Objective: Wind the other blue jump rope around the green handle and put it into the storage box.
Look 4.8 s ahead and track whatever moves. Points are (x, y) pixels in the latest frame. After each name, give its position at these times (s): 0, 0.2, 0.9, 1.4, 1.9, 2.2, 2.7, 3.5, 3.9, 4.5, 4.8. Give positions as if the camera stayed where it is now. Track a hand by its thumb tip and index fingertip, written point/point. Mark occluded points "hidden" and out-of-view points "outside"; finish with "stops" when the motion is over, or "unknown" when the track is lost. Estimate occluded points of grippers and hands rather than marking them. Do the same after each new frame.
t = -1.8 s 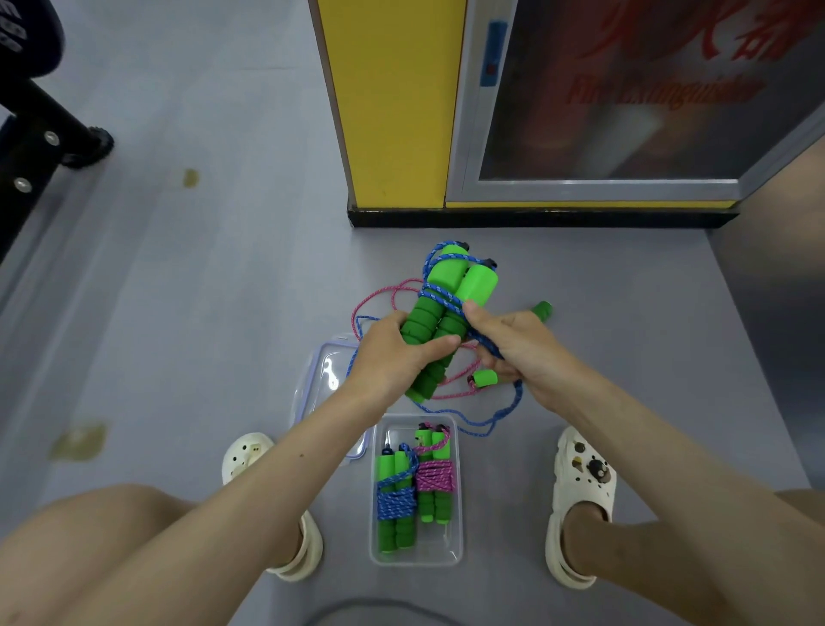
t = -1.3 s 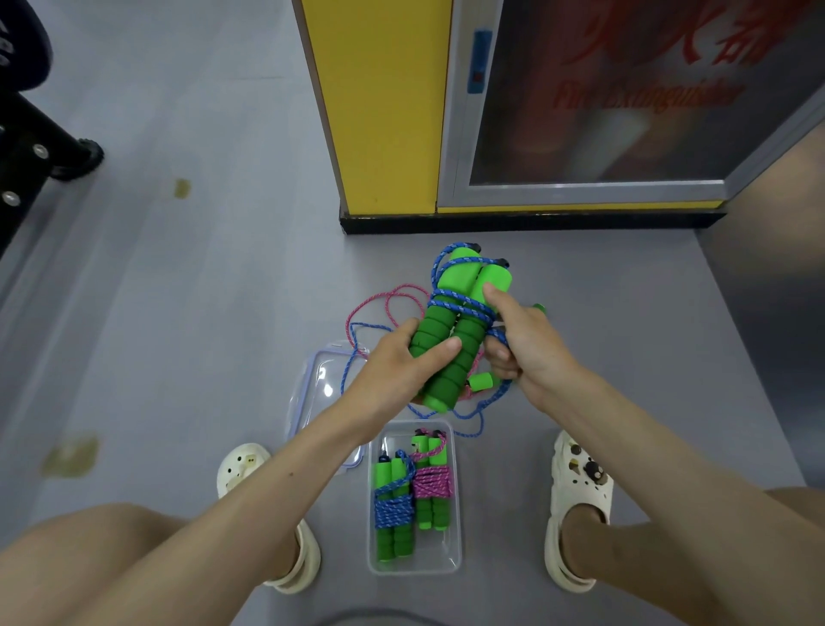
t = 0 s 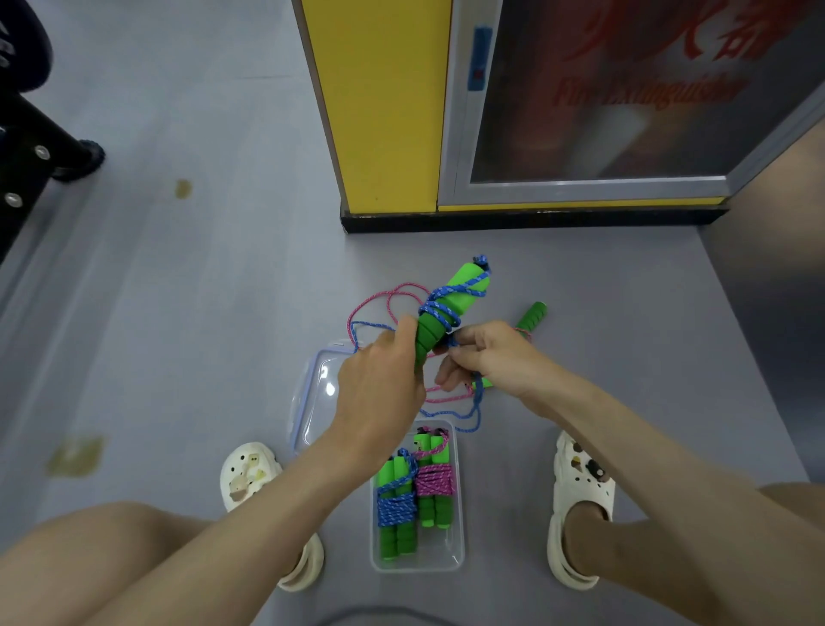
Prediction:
blue jump rope with green handles: (438, 320) (440, 318) (456, 306) (447, 320) (431, 316) (429, 313) (438, 323) (449, 314) (429, 307) (456, 317) (463, 309)
left hand: (415, 362)/(405, 340) (390, 387)/(402, 343) (459, 360)/(433, 313) (459, 349)/(462, 348) (440, 353)/(421, 333) (439, 349)/(409, 324) (425, 355)/(414, 307) (453, 346)/(451, 343) (429, 343)/(409, 319) (402, 370)/(418, 313) (438, 377)/(443, 310)
right hand: (452, 350)/(433, 359) (448, 357)/(428, 363) (454, 296)/(463, 351) (454, 293)/(467, 347) (464, 330)/(458, 357) (448, 338)/(448, 359) (448, 361)/(434, 371) (454, 300)/(453, 338) (461, 316)/(458, 346) (459, 342)/(448, 356) (458, 301)/(459, 337)

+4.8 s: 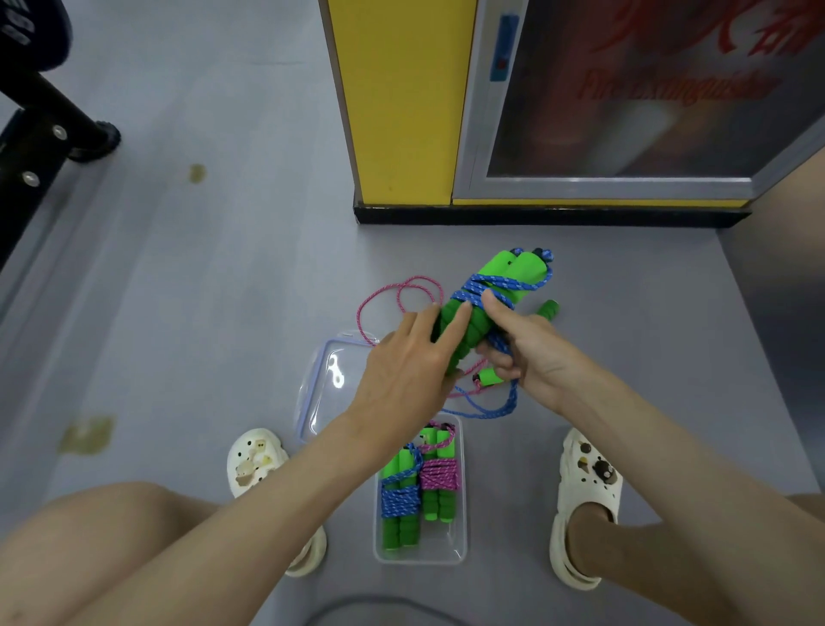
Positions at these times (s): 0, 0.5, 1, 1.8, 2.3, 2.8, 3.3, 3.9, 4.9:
blue jump rope with green handles: (480, 303) (472, 309) (455, 306) (458, 313) (464, 326) (465, 321) (458, 329) (474, 320) (434, 313)
left hand: (451, 371)/(459, 303) (455, 312)/(464, 311) (462, 345)/(448, 322) (429, 344)/(432, 286) (443, 359)/(445, 311) (441, 354)/(446, 311) (428, 359)/(434, 300) (472, 381)/(468, 317) (440, 334)/(411, 329)
right hand: (476, 295)/(474, 331) (476, 300)/(465, 322) (470, 308)/(467, 355) (451, 317)/(450, 354) (468, 352)/(489, 365) (474, 330)/(487, 343) (466, 351)/(486, 371) (470, 307)/(491, 339) (462, 328)/(451, 363)

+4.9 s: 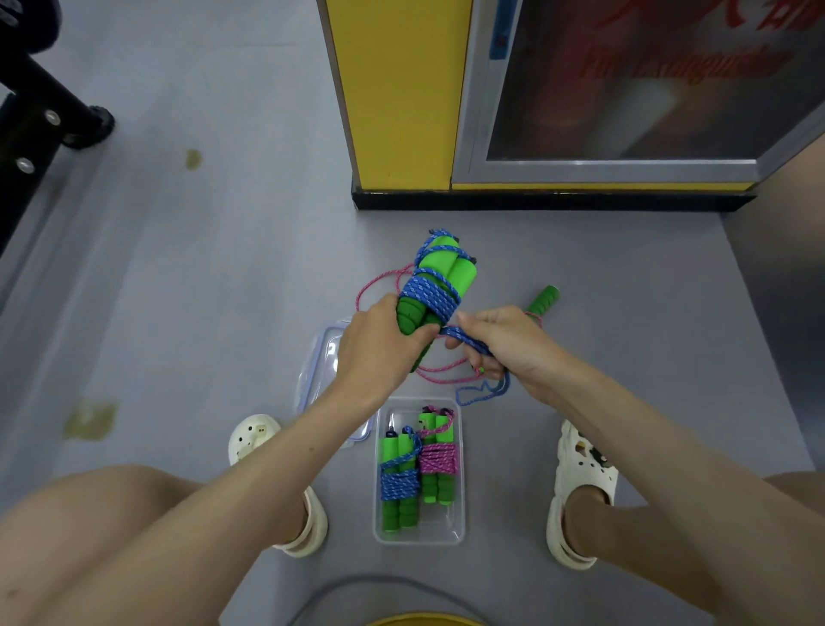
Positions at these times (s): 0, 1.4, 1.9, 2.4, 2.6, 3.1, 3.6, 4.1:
blue jump rope with green handles: (431, 297) (455, 292) (470, 306) (479, 289) (473, 293) (452, 302) (455, 306) (479, 300)
left hand: (436, 318)/(408, 313) (461, 329)/(429, 283) (421, 358)/(444, 292) (479, 331)/(470, 293) (455, 300)/(427, 296) (460, 326)/(444, 314) (456, 337)/(430, 297) (451, 361)/(461, 296)
right hand: (458, 312)/(447, 347) (457, 303)/(456, 349) (468, 274)/(451, 346) (462, 289)/(467, 318) (462, 290)/(464, 319) (456, 298)/(467, 344) (457, 330)/(458, 362) (446, 298)/(456, 343)

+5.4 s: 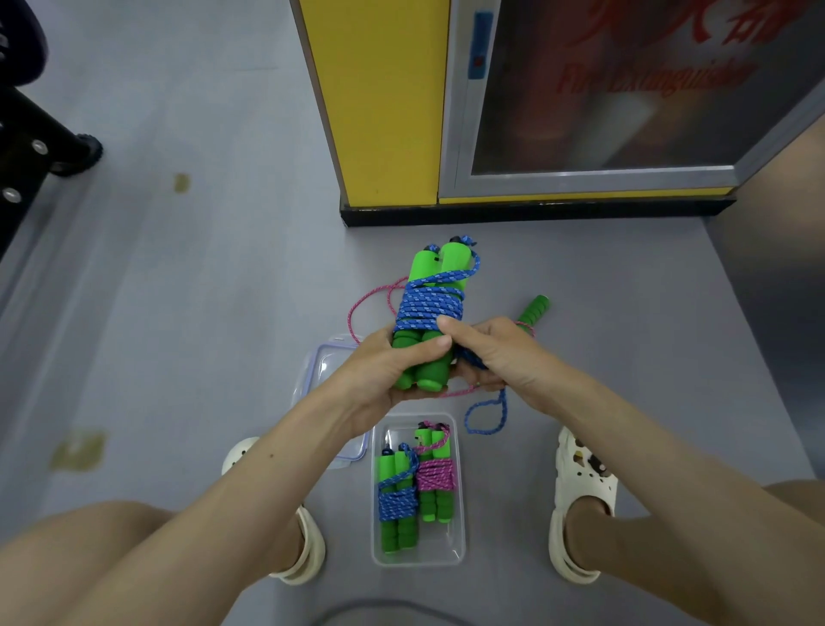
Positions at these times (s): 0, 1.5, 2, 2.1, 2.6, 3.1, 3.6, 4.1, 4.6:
blue jump rope with green handles: (431, 311) (454, 334) (447, 347) (443, 352) (435, 338) (444, 338) (448, 321) (444, 330) (439, 325)
left hand: (454, 347)/(447, 332) (395, 376)/(416, 320) (453, 347)/(439, 347) (452, 353)/(443, 353) (452, 365)/(412, 324) (429, 373)/(417, 334) (462, 334)/(438, 313) (466, 377)/(447, 322) (444, 370)/(417, 301)
right hand: (434, 316)/(459, 365) (449, 303)/(447, 355) (453, 326)/(463, 352) (451, 326)/(462, 356) (451, 340)/(454, 377) (440, 328)/(442, 356) (447, 302)/(451, 336) (455, 311)/(461, 341) (445, 322)/(458, 340)

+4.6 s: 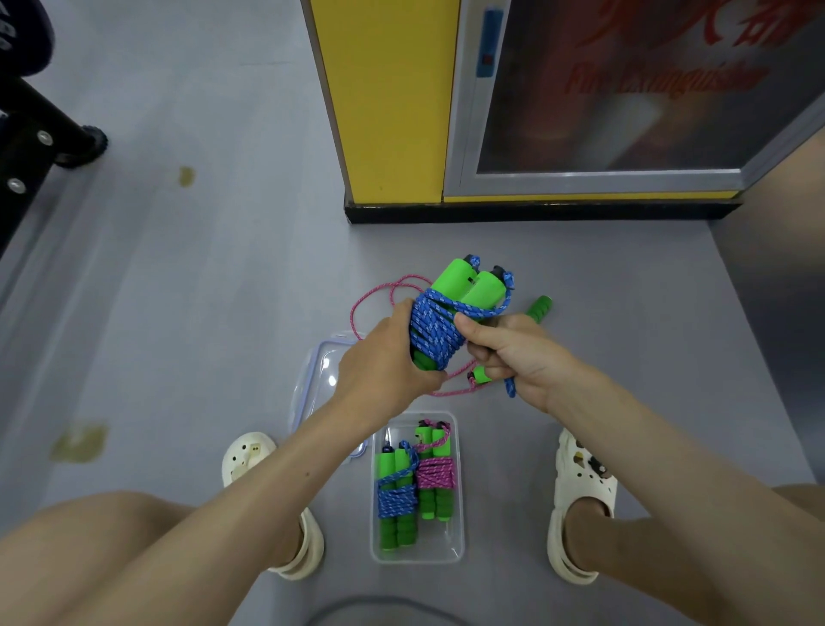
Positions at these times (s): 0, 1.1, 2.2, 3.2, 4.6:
blue jump rope with green handles: (443, 323) (438, 318) (427, 320) (428, 329) (436, 326)
left hand: (448, 368)/(422, 298) (434, 347)/(402, 269) (450, 340)/(428, 321) (452, 354)/(435, 330) (460, 352)/(440, 323)
right hand: (451, 320)/(463, 338) (445, 315)/(458, 345) (456, 322)/(457, 317) (445, 334)/(442, 330) (449, 316)/(444, 313)

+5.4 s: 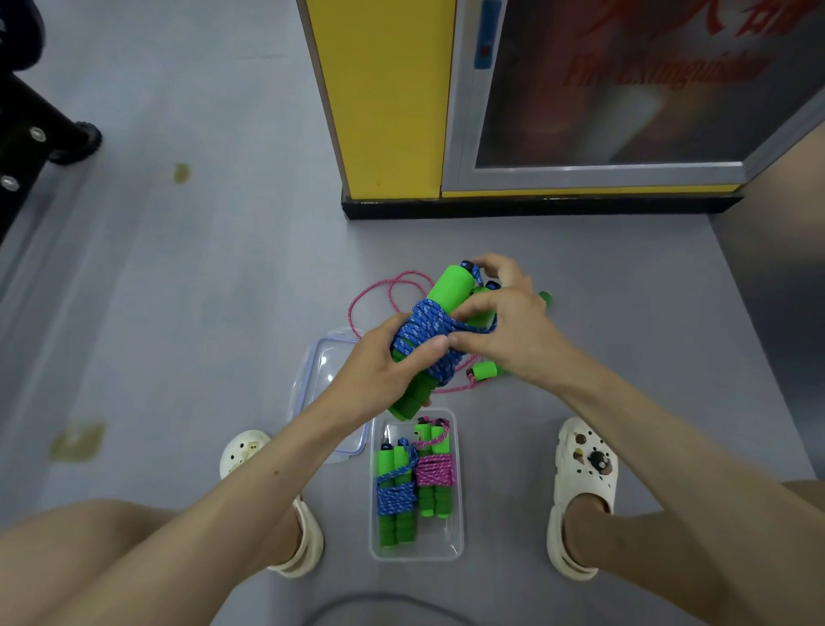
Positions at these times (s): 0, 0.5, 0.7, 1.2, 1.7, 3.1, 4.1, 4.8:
blue jump rope with green handles: (432, 337) (442, 341) (448, 341) (441, 354) (451, 332) (452, 345) (444, 360) (441, 385)
left hand: (449, 342)/(443, 328) (444, 328)/(447, 329) (452, 336)/(451, 328) (448, 350)/(443, 341) (451, 323)/(452, 323) (455, 337)/(455, 335) (453, 352)/(446, 352) (450, 372)/(447, 367)
right hand: (439, 336)/(443, 323) (452, 343)/(461, 331) (448, 339)/(469, 331) (447, 348)/(454, 338) (460, 321)/(471, 322) (455, 328)/(470, 322) (467, 343)/(455, 335) (475, 375)/(483, 372)

